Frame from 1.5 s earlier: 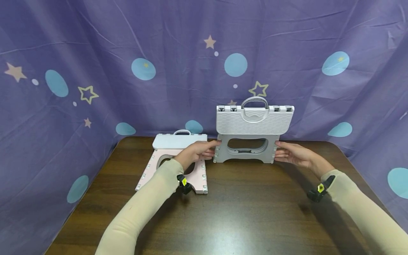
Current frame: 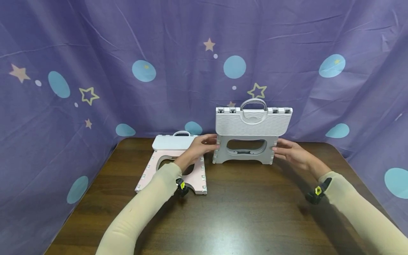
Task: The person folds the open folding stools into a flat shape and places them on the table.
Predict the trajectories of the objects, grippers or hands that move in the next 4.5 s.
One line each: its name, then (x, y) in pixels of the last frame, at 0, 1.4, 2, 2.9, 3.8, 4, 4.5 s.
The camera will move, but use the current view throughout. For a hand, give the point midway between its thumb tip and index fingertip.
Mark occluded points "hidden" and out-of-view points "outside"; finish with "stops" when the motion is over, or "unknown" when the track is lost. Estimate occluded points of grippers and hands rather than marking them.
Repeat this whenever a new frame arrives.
gray and white folding stool: (250, 135) (250, 136) (252, 132) (248, 127) (244, 134) (243, 136) (244, 139)

